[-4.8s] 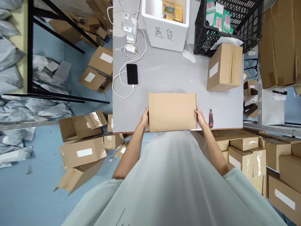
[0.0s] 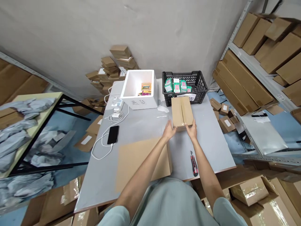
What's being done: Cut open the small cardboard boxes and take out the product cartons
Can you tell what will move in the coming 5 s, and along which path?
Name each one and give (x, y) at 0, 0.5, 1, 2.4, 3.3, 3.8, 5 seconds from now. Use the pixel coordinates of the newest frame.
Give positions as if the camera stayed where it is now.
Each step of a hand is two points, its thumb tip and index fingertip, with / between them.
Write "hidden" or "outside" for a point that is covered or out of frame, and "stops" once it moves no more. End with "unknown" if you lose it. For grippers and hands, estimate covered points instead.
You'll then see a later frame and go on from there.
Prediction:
long taped cardboard box: (142, 162) (144, 162) (141, 167) (133, 175) (130, 179) (130, 179) (140, 174)
red and black utility knife: (194, 164) (191, 159) (168, 154) (121, 185) (114, 191) (108, 197) (159, 170)
left hand: (176, 127)/(172, 119) (121, 156)/(117, 156) (119, 152)/(125, 155) (110, 193)/(120, 177) (110, 198)/(117, 179) (110, 199)/(118, 179) (112, 193)/(119, 173)
right hand: (186, 123)/(195, 120) (187, 160)/(192, 162) (164, 146)/(170, 149) (122, 192)/(127, 176) (122, 189)/(109, 191) (110, 200)/(109, 195) (164, 173)/(158, 169)

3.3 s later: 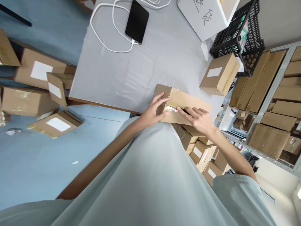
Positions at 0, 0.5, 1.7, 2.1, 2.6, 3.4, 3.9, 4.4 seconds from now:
long taped cardboard box: (182, 107) (181, 107) (186, 108) (183, 106) (170, 106) (197, 109) (203, 110) (205, 110)
red and black utility knife: (183, 111) (181, 113) (209, 115) (223, 116) (197, 114) (222, 114) (223, 115) (199, 116)
left hand: (169, 113)/(170, 99) (169, 113)/(170, 100) (174, 110)/(167, 95) (177, 110)/(166, 91) (159, 97)/(140, 83) (175, 104)/(173, 102) (197, 95)/(194, 90) (193, 94)/(193, 90)
right hand: (191, 114)/(175, 108) (189, 117)/(175, 111) (213, 119)/(203, 113) (225, 120)/(219, 116) (195, 108)/(191, 111) (222, 112)/(218, 110) (222, 117)/(221, 114) (197, 121)/(196, 112)

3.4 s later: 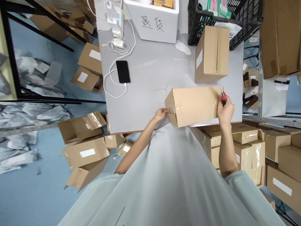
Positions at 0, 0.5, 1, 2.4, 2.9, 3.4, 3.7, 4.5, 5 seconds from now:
long taped cardboard box: (194, 106) (186, 108) (183, 107) (182, 107) (186, 104) (188, 103) (189, 103) (187, 103) (185, 105)
red and black utility knife: (223, 99) (217, 102) (168, 119) (167, 135) (221, 121) (219, 114) (216, 112) (218, 115) (217, 108)
left hand: (170, 111)/(170, 109) (160, 98)/(161, 93) (160, 98)/(161, 94) (159, 99)/(160, 93) (197, 108)/(202, 101) (206, 109)/(209, 103) (206, 109)/(209, 102) (206, 108)/(208, 101) (187, 108)/(188, 96)
right hand: (221, 97)/(220, 95) (215, 105)/(217, 100) (167, 125)/(170, 115) (171, 148)/(169, 134) (219, 126)/(222, 120) (220, 120)/(220, 110) (218, 119)/(217, 108) (221, 128)/(217, 116) (217, 109)/(215, 111)

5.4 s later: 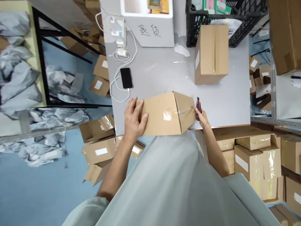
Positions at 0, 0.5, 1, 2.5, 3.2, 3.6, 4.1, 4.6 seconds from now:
long taped cardboard box: (167, 114) (167, 116) (169, 112) (153, 113) (154, 113) (156, 113) (160, 112) (166, 112)
red and black utility knife: (198, 108) (201, 105) (202, 107) (149, 117) (145, 116) (142, 117) (155, 115) (207, 111)
left hand: (147, 114)/(143, 100) (130, 114)/(137, 114) (144, 110)/(149, 108) (140, 121)/(142, 108) (141, 121)/(142, 107) (141, 121)/(143, 108) (142, 120)/(144, 107) (143, 119)/(144, 107)
right hand: (195, 107)/(197, 110) (195, 109)/(199, 110) (195, 111)/(201, 113) (149, 121)/(153, 114) (151, 119)/(152, 114) (151, 121)/(149, 116) (166, 117)/(162, 114) (211, 114)/(209, 111)

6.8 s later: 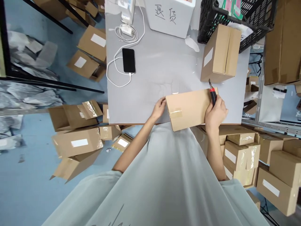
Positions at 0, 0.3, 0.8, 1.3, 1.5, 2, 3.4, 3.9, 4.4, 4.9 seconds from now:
long taped cardboard box: (189, 109) (191, 109) (188, 107) (186, 110) (186, 110) (186, 110) (171, 103) (169, 103) (166, 104) (166, 104)
red and black utility knife: (213, 94) (219, 102) (176, 126) (175, 126) (174, 123) (175, 137) (204, 109) (202, 112) (199, 111) (199, 119)
left hand: (167, 99)/(169, 98) (170, 104)/(170, 96) (170, 104)/(171, 96) (169, 106)/(171, 97) (169, 106)/(171, 97) (169, 105)/(171, 96) (200, 93)/(201, 87) (198, 92)/(197, 88) stops
right hand: (214, 102)/(216, 95) (215, 106)/(218, 98) (175, 135)/(175, 121) (174, 137)/(176, 123) (173, 136)/(174, 119) (174, 154)/(173, 136) (201, 112)/(203, 106) (205, 120)/(204, 107) (203, 122)/(202, 106) (201, 131)/(199, 116)

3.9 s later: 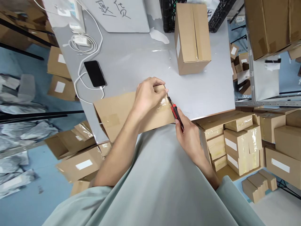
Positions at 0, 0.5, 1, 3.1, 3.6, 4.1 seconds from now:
long taped cardboard box: (134, 113) (131, 114) (131, 114) (152, 103) (146, 100) (144, 102)
red and black utility knife: (175, 112) (173, 112) (176, 121) hidden hidden (184, 104)
right hand: (179, 122)/(175, 107) (177, 124)/(173, 106) (177, 134)/(173, 117) (184, 99)/(185, 98) (178, 102)/(181, 97) (185, 114)/(185, 115)

